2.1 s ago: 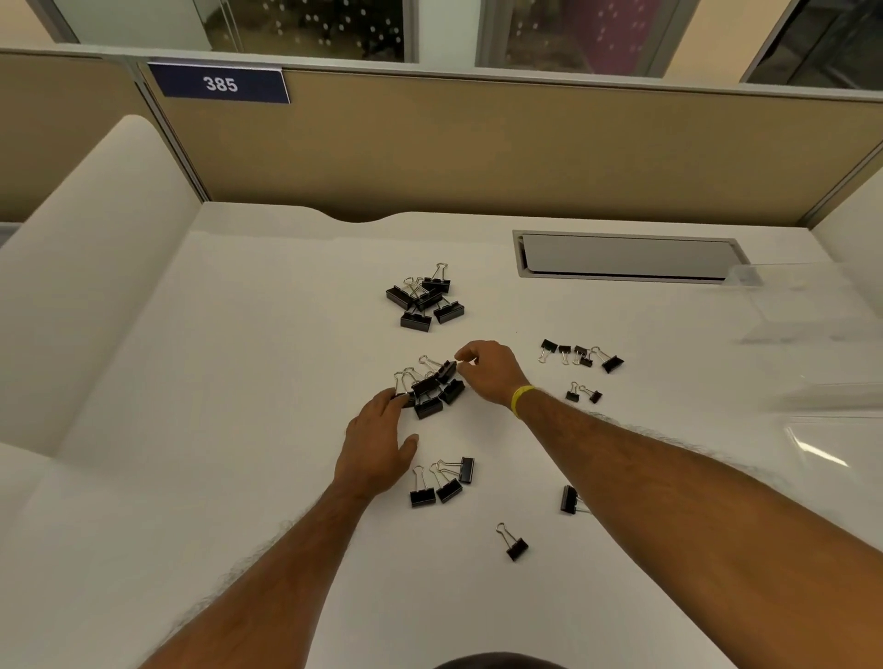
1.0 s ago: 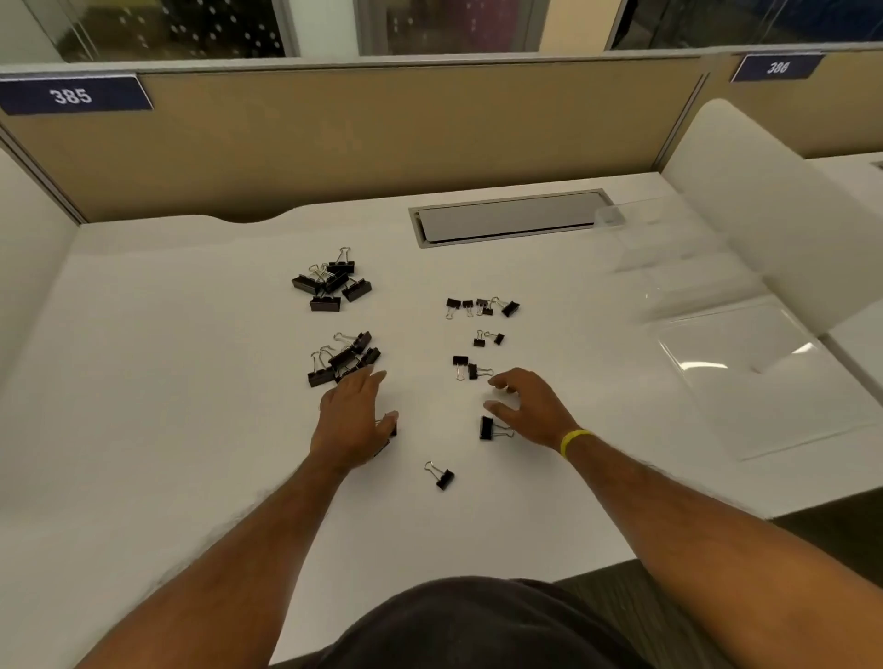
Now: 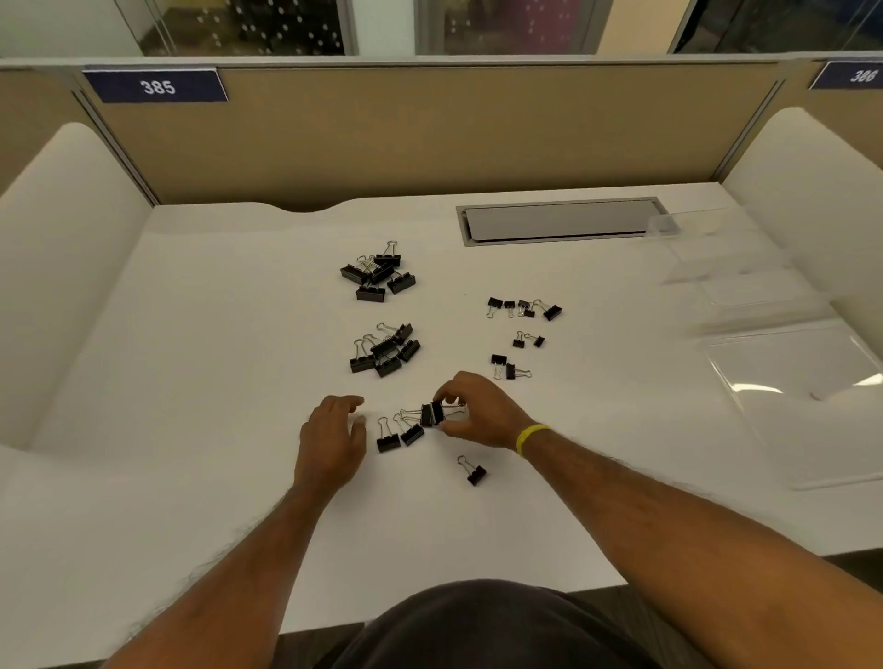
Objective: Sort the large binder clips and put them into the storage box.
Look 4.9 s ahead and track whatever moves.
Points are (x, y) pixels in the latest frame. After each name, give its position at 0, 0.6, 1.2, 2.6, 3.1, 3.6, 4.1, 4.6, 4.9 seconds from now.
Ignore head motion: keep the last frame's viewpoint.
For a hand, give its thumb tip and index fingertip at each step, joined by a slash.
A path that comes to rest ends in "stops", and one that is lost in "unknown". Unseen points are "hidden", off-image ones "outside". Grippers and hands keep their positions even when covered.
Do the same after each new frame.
medium black binder clip: (439, 411) (391, 422) stops
medium black binder clip: (552, 312) (552, 312) (552, 312) (505, 323) (405, 406) (395, 415) stops
left hand: (356, 422)/(360, 403) (370, 424)/(369, 407) (394, 401)/(394, 386) (362, 409)/(363, 392) (365, 424)/(364, 407) (365, 426)/(366, 414) (370, 418)/(371, 404) (438, 437)/(444, 427) (445, 433)/(450, 422)
right hand: (441, 425)/(436, 403) (423, 422)/(402, 397) (497, 375)/(497, 362) (501, 332)/(505, 325) (396, 416)/(399, 405) (389, 434)/(402, 407) (457, 406)/(453, 400) (476, 447)/(484, 439) (467, 473)/(479, 459)

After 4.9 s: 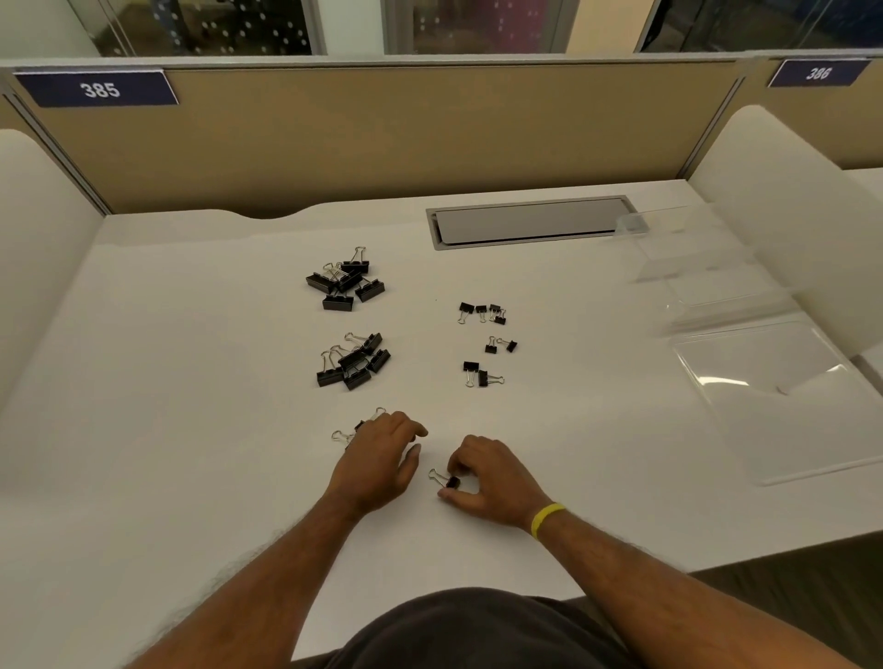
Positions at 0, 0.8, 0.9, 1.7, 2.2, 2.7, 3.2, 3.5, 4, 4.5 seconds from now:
small black binder clip: (484, 378) (484, 379) (482, 382) (414, 408) (414, 421) (424, 478) (439, 494) stops
small black binder clip: (470, 368) (470, 368) (470, 368) (479, 387) (485, 398) (474, 454) (468, 473) stops
left hand: (416, 447)/(421, 435) (431, 429)/(437, 415) (432, 425)/(438, 412) (422, 407)/(425, 394) (419, 424)/(422, 411) (417, 479)/(420, 472) (436, 483)/(432, 487) (426, 474)/(429, 486) (435, 447)/(438, 457) (450, 402)/(449, 393)
right hand: (440, 488)/(452, 471) (479, 389)/(488, 370) (479, 390)/(486, 376) (488, 387)/(467, 368) (490, 399)/(480, 399) (469, 467)/(468, 454) (477, 479)/(465, 464) (491, 473)/(470, 462) (484, 458)/(475, 455) (491, 407)/(486, 401)

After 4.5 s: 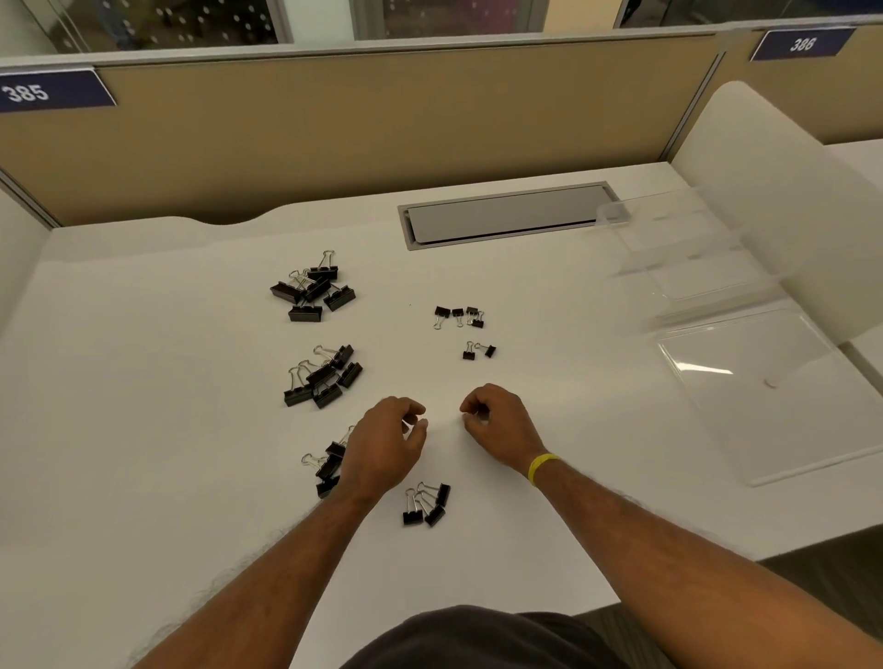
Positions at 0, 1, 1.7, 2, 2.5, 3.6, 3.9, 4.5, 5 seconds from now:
small black binder clip: (443, 313) (436, 338) (444, 378) (440, 408) (440, 410) (425, 499) stops
left hand: (424, 419)/(423, 408) (405, 391)/(407, 377) (398, 403)/(398, 391) (422, 404)/(416, 400) (425, 398)/(433, 409) (399, 419)/(401, 412) (414, 411)/(414, 400) (435, 381)/(429, 360) (480, 354)/(462, 337)
right hand: (470, 418)/(464, 413) (452, 337)/(431, 317) (440, 388)/(439, 380) (430, 415)/(443, 407) (434, 424)/(442, 408) (462, 449)/(464, 442) (471, 408)/(481, 375) (480, 343)/(482, 318) (497, 333)/(491, 327)

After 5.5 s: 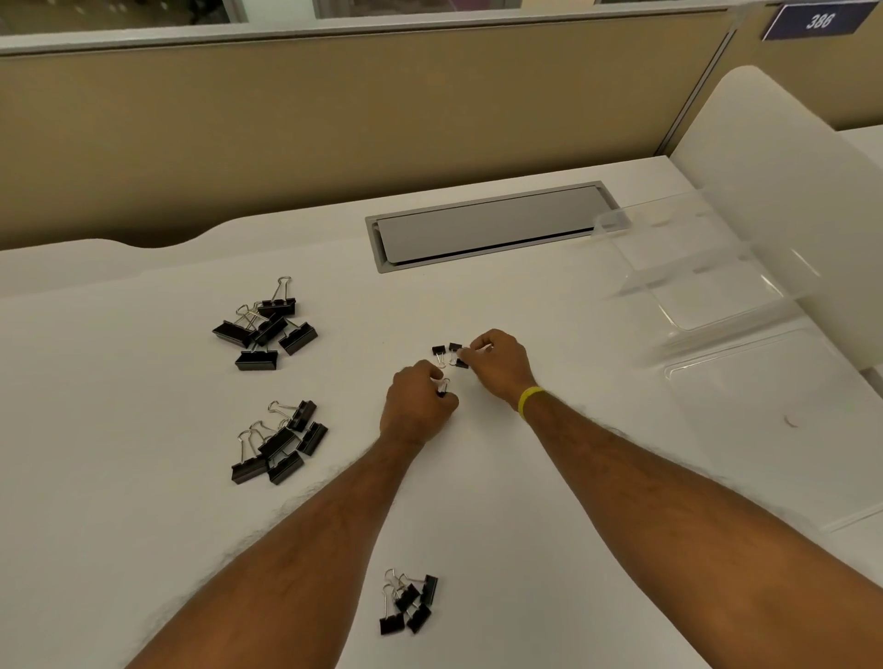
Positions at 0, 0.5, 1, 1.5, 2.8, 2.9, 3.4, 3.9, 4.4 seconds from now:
bunch of tiny black binder clips: (453, 363) (441, 364) (444, 380) (421, 391) (400, 401) (401, 404) (456, 439) (495, 507) (505, 532)
left hand: (443, 394)/(438, 379) (427, 381)/(421, 368) (433, 375)/(444, 373) (418, 373)/(424, 376) (396, 383)/(403, 384) (397, 386)/(404, 386) (438, 443)/(445, 430) (482, 506)/(504, 505) (484, 555)/(490, 479)
right hand: (462, 354)/(473, 353) (466, 368)/(473, 372) (443, 388)/(449, 392) (458, 372)/(480, 375) (429, 356)/(442, 357) (435, 363)/(444, 365) (479, 423)/(466, 429) (505, 508)/(487, 483) (505, 558)/(512, 493)

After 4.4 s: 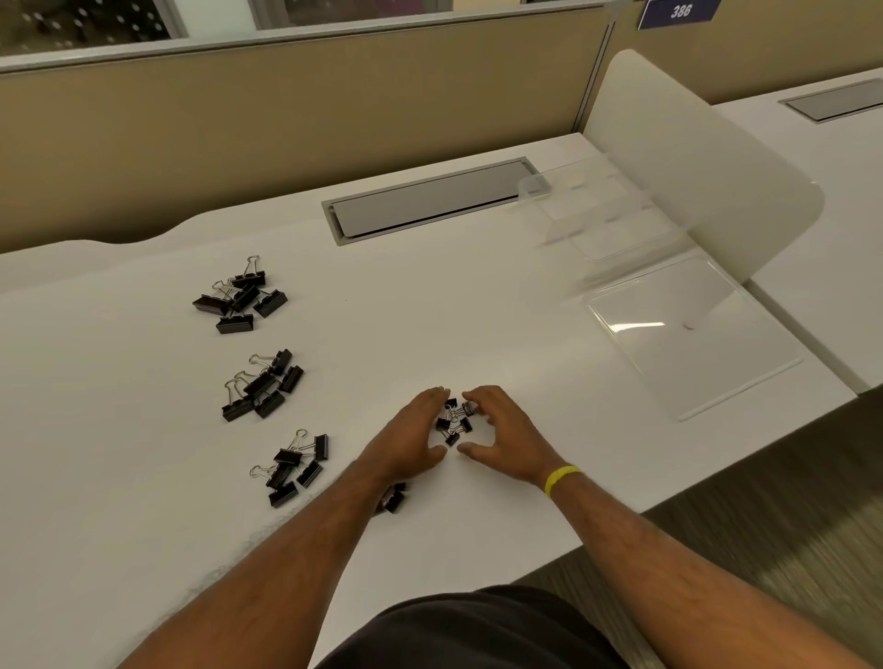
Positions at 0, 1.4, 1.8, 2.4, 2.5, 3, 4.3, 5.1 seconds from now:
bunch of large black binder clips: (241, 294) (241, 294) (241, 294) (241, 294) (241, 294) (241, 294) (227, 278) (234, 257)
large black binder clip: (211, 305) (211, 305) (211, 305) (211, 305) (211, 305) (211, 305) (202, 292) (214, 274)
left hand: (444, 447)/(445, 391) (320, 459)/(279, 405) (282, 494)/(233, 436) (252, 414)/(213, 370) (245, 395)/(209, 354) (232, 343)/(200, 314) (212, 288)/(202, 273) (220, 272)/(217, 253)
right hand: (461, 447)/(463, 398) (357, 448)/(365, 379) (324, 466)/(324, 388) (303, 399)/(301, 342) (296, 384)/(293, 331) (273, 329)/(288, 294) (229, 294)/(228, 268) (228, 267)/(228, 253)

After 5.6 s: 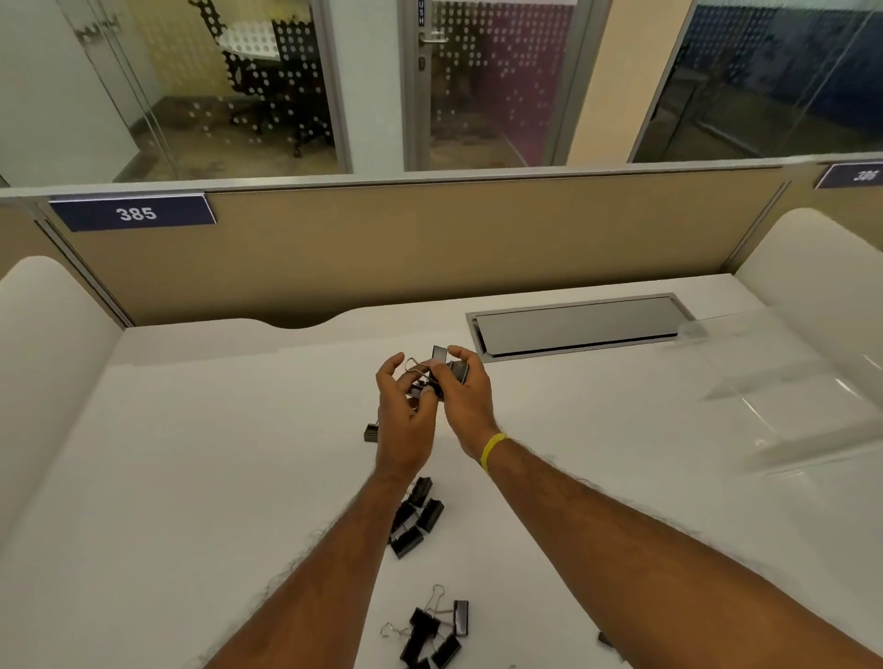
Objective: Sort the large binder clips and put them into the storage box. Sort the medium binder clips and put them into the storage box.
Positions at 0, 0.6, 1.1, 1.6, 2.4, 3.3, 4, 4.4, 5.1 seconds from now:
bunch of large black binder clips: (437, 374) (583, 460) (721, 475) (790, 383) (721, 350) (725, 360) stops
large black binder clip: (415, 390) (553, 461) (642, 474) (711, 424) (716, 377) (738, 353) (738, 364) stops
left hand: (428, 390)/(410, 359) (578, 474)/(581, 443) (650, 468)/(659, 467) (703, 408)/(712, 426) (708, 360)/(719, 371) (720, 342)/(709, 350) (685, 366)/(673, 372) (701, 399)/(664, 388) (566, 499)/(511, 437)
right hand: (435, 362)/(444, 353) (599, 439)/(591, 436) (732, 459)/(721, 461) (788, 369)/(786, 367) (744, 339)/(736, 332) (751, 338)/(764, 321) (798, 361)/(774, 344) (749, 397)/(745, 371) (581, 487)/(589, 417)

